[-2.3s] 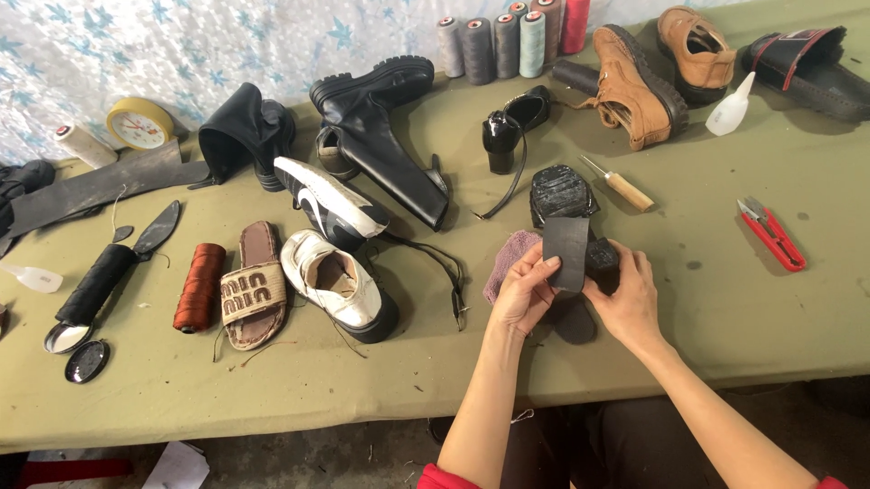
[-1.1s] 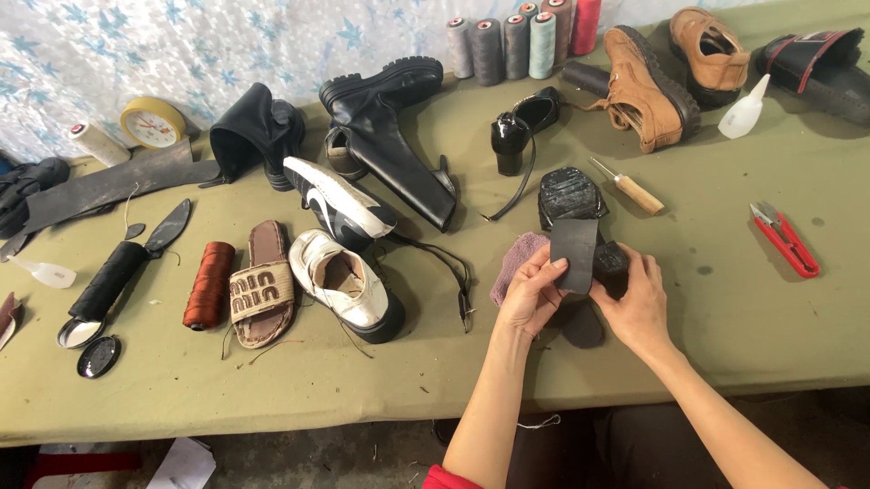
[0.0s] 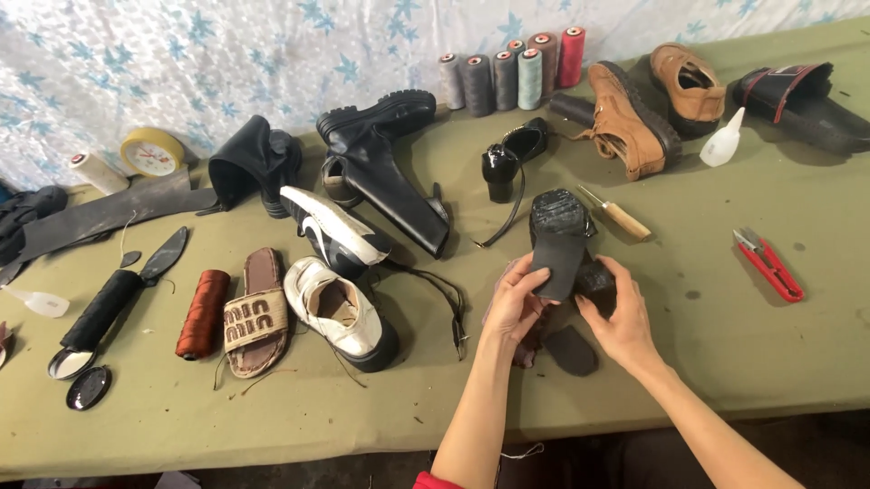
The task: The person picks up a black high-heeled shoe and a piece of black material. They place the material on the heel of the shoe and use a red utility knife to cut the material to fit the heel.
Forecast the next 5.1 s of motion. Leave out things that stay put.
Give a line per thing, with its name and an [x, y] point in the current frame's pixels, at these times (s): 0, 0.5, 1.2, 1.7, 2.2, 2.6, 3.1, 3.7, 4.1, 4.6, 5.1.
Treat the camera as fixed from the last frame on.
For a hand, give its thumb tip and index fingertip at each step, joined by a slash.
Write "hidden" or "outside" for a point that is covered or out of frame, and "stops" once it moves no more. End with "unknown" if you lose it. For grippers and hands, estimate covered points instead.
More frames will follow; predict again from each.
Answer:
black high-heeled shoe: [570, 238] [569, 234] [565, 238] [565, 238] [565, 242] [567, 234] [563, 224] [574, 212] stops
black rubber sheet piece: [556, 266] [567, 267] [557, 260] [562, 257] [591, 251] [599, 249] [604, 248] [594, 262] [597, 265] stops
left hand: [545, 273]/[548, 253] [554, 277]/[557, 255] [547, 281]/[544, 252] [541, 275]/[542, 250] [581, 304]/[563, 265] [587, 310]/[578, 271] [575, 296]/[580, 263] [577, 296]/[587, 268] [586, 296]/[592, 271] [587, 302]/[592, 276] [587, 297]/[591, 279]
right hand: [576, 300]/[603, 260] [580, 300]/[599, 254] [615, 275]/[589, 256] [576, 253]/[579, 245] [609, 245]/[607, 252] [619, 246]/[613, 250] [623, 248]/[616, 250] [617, 262]/[610, 264] [616, 266]/[609, 269] stops

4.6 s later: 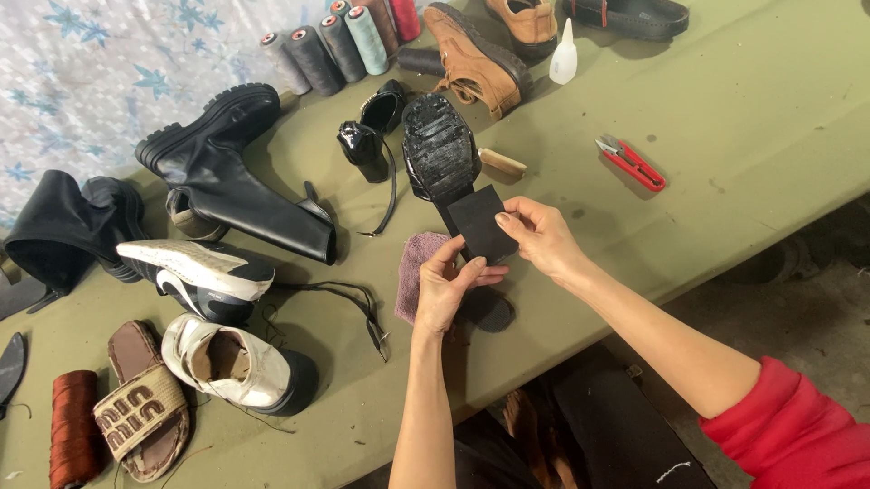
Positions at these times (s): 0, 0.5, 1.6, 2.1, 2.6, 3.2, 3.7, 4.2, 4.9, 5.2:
black high-heeled shoe: [447, 171] [447, 171] [448, 171] [443, 174] [447, 175] [456, 171] [460, 168] [469, 168] stops
black rubber sheet piece: [483, 224] [480, 226] [478, 230] [474, 233] [476, 234] [484, 238] [485, 238] [490, 241] stops
red thread snips: [631, 163] [631, 163] [631, 163] [631, 163] [626, 164] [574, 223] [565, 240] [558, 237] [546, 240] [543, 240]
left hand: [483, 260]/[480, 233] [481, 256]/[480, 236] [480, 256]/[476, 242] [473, 257]/[469, 248] [474, 261]/[468, 253] [483, 260]/[478, 253] [487, 261]/[470, 255] [489, 264]/[485, 250] stops
right hand: [502, 216]/[495, 222] [502, 219]/[496, 223] [489, 237]/[492, 233] [524, 218]/[518, 201] [614, 185]/[646, 157] [594, 235]/[589, 246] [571, 247]/[560, 250] [559, 247]/[553, 252] [553, 245]/[542, 250] [549, 248]/[536, 248]

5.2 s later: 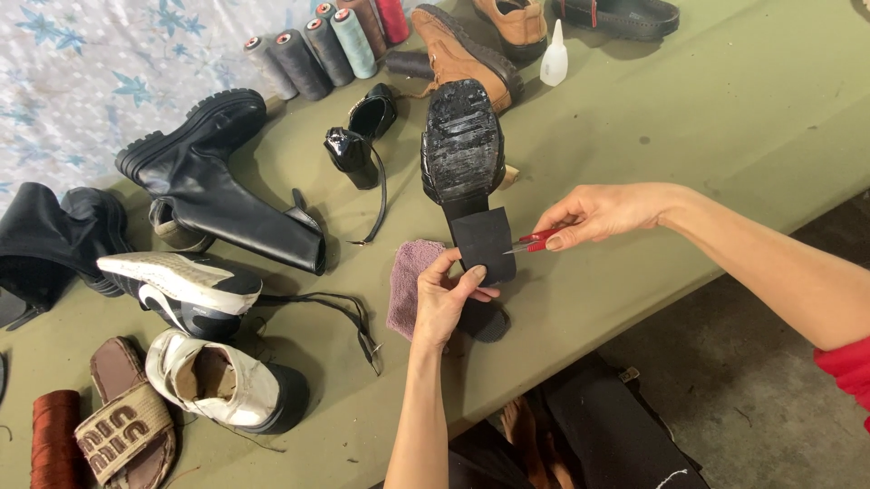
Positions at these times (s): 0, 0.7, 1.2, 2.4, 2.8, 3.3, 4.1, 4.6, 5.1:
black high-heeled shoe: [465, 170] [468, 170] [468, 170] [466, 169] [454, 202] stops
black rubber sheet piece: [484, 246] [484, 247] [486, 245] [483, 236] [469, 241] [429, 255] [441, 267] stops
red thread snips: [540, 240] [544, 238] [533, 239] [526, 240] [511, 254] [462, 287] [464, 290] [465, 289] [481, 298]
left hand: [483, 269]/[480, 252] [483, 270]/[480, 252] [484, 269]/[481, 253] [479, 259]/[475, 235] [459, 254]/[459, 245] [441, 277]/[403, 242] [448, 286]/[413, 250] [449, 284]/[410, 247] [450, 288]/[417, 253]
right hand: [546, 248]/[533, 249] [549, 245]/[538, 249] [538, 247]/[529, 250] [536, 238]/[530, 258] [521, 257]/[513, 272] [472, 286]/[465, 305] [471, 288]/[479, 322] [468, 293]/[482, 321] [480, 284]/[483, 320]

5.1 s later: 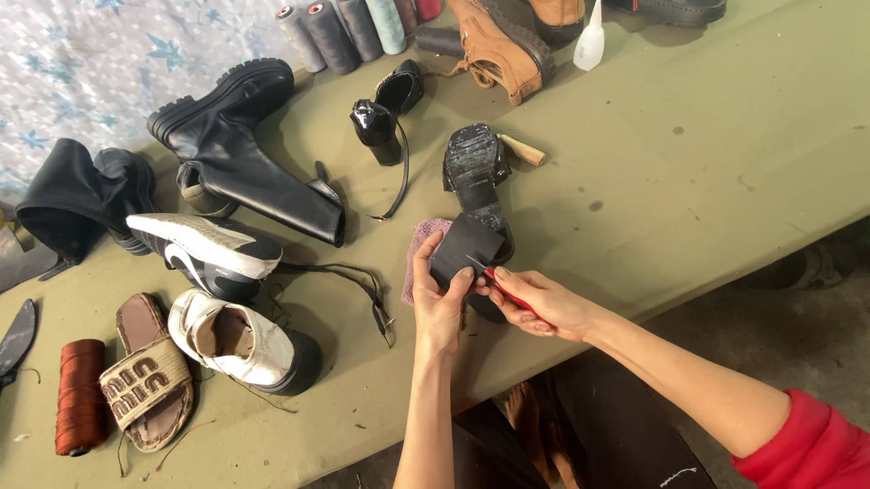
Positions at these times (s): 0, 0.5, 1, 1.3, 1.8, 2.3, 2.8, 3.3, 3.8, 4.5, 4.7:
black rubber sheet piece: [465, 250] [462, 248] [454, 246] [444, 249] [415, 261] [436, 248] [437, 218] [474, 201] stops
red thread snips: [500, 281] [497, 278] [502, 285] [503, 289] [500, 289] [494, 289] [529, 235] [524, 194] [523, 191] [527, 197] [528, 197]
left hand: [468, 270]/[437, 233] [467, 267]/[440, 235] [457, 266]/[433, 238] [446, 270]/[428, 243] [419, 283]/[430, 258] [429, 270]/[432, 241] [429, 243]/[424, 235] [463, 210]/[458, 219] [475, 213]/[464, 222] stops
right hand: [498, 268]/[499, 305] [491, 266]/[495, 302] [499, 264]/[495, 305] [501, 277]/[502, 313] [500, 279]/[500, 311] [496, 282]/[497, 313] [520, 250]/[523, 262] [499, 207]/[504, 208] [500, 211]/[505, 208] stops

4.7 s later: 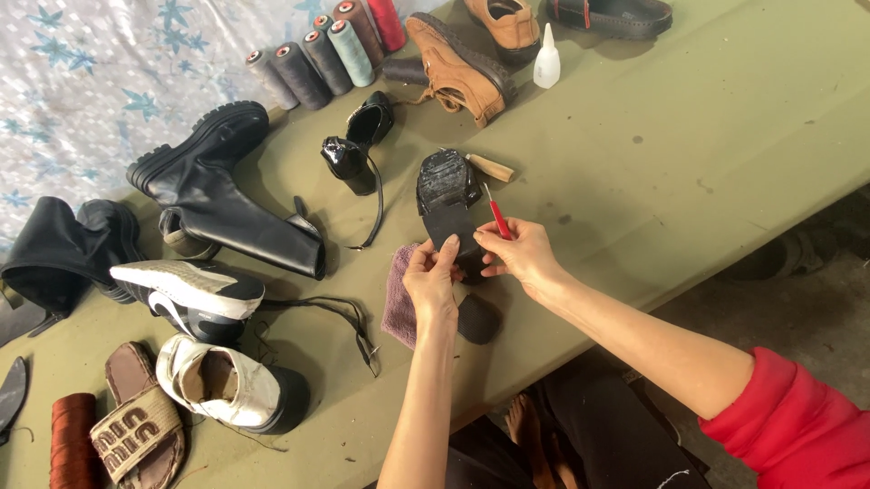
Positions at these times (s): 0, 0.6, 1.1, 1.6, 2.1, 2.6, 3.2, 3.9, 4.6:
black high-heeled shoe: [449, 198] [435, 194] [442, 191] [451, 186] [456, 187] [457, 188] [459, 188] [472, 187] [474, 186]
black rubber sheet piece: [451, 228] [452, 246] [462, 255] [464, 256] [467, 259] [468, 262] [468, 264] stops
red thread snips: [499, 219] [507, 245] [522, 260] [521, 265] [520, 270] [517, 277] [540, 270] [537, 263] [525, 266]
left hand: [455, 239]/[442, 239] [457, 264]/[451, 252] [475, 275]/[466, 270] [486, 268]/[473, 265] [492, 270]/[479, 267] [492, 273]/[478, 271] [491, 275]/[476, 271] [492, 282]/[462, 265] [491, 282]/[462, 263]
right hand: [476, 236]/[480, 233] [486, 257]/[486, 251] [498, 272]/[500, 264] [496, 277]/[498, 270] [495, 280]/[499, 260] [497, 286]/[497, 262] [536, 278]/[529, 285] [534, 275]/[545, 289] [523, 282]/[499, 265]

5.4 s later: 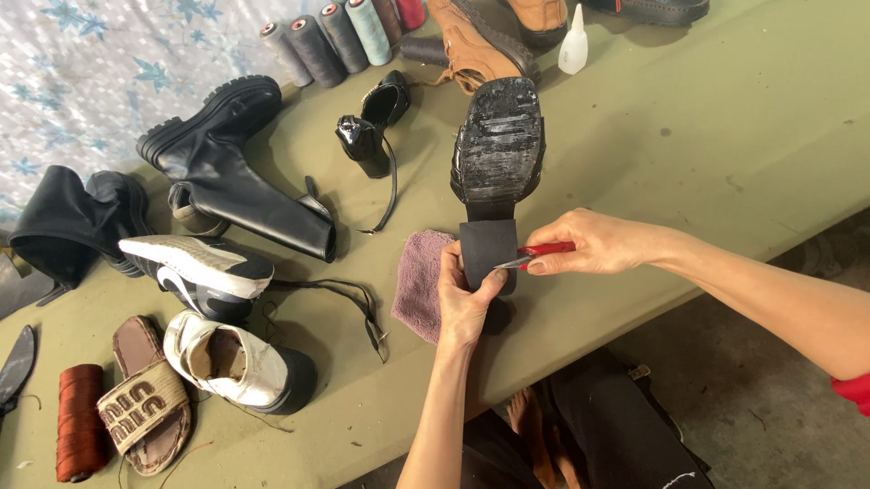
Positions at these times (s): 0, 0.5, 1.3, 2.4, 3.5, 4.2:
black high-heeled shoe: [496, 167] [499, 167] [469, 194] stops
black rubber sheet piece: [488, 254] [488, 254] [478, 241] [443, 257] [437, 241] [438, 246]
red thread snips: [536, 253] [537, 254] [508, 258] [475, 293] [455, 265] [453, 269]
left hand: [506, 271]/[477, 247] [507, 271]/[478, 247] [470, 256]/[466, 249] [447, 281]/[427, 262] [439, 263]/[424, 239] [441, 267]/[426, 248]
right hand: [538, 267]/[520, 261] [534, 270]/[532, 273] [517, 255]/[521, 287] [466, 282]/[461, 307] [458, 263]/[461, 291] [456, 261]/[459, 297]

